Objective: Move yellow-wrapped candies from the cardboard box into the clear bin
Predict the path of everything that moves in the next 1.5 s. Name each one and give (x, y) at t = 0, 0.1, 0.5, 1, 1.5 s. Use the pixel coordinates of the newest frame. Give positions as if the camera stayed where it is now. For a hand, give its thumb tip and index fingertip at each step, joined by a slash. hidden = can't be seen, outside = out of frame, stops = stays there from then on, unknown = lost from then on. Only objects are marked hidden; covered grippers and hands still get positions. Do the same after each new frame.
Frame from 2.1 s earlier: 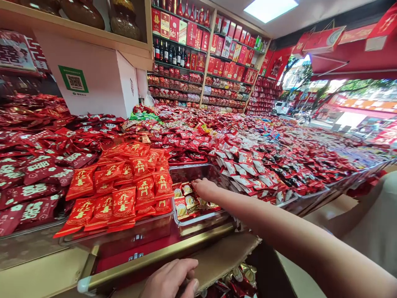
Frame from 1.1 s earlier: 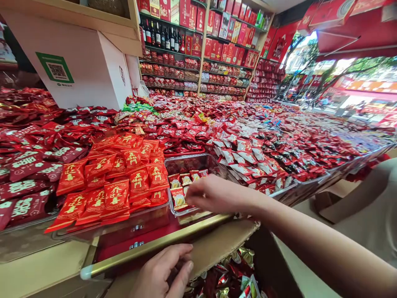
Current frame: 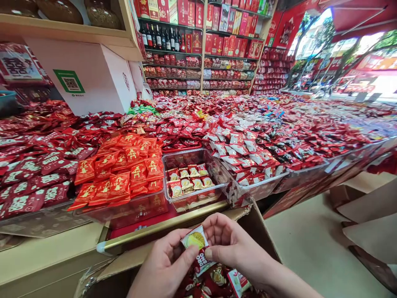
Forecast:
red and white candy packet with yellow fruit picture: (198, 249) (197, 247) (193, 235) (194, 227) (194, 230)
left hand: (199, 244)/(201, 231) (200, 241)/(204, 233) (196, 229)/(195, 229) (193, 215)/(195, 213) (192, 216)/(195, 218)
right hand: (202, 256)/(204, 231) (198, 245)/(202, 230) (196, 247)/(201, 237) (199, 227)/(200, 228) (201, 226)/(205, 230)

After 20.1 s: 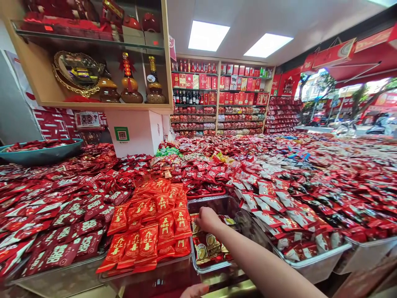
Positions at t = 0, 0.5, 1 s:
small yellow and red wrapped candy: hidden outside (215, 292)
right hand: (197, 219)/(199, 217) outside (218, 279)/(224, 289)

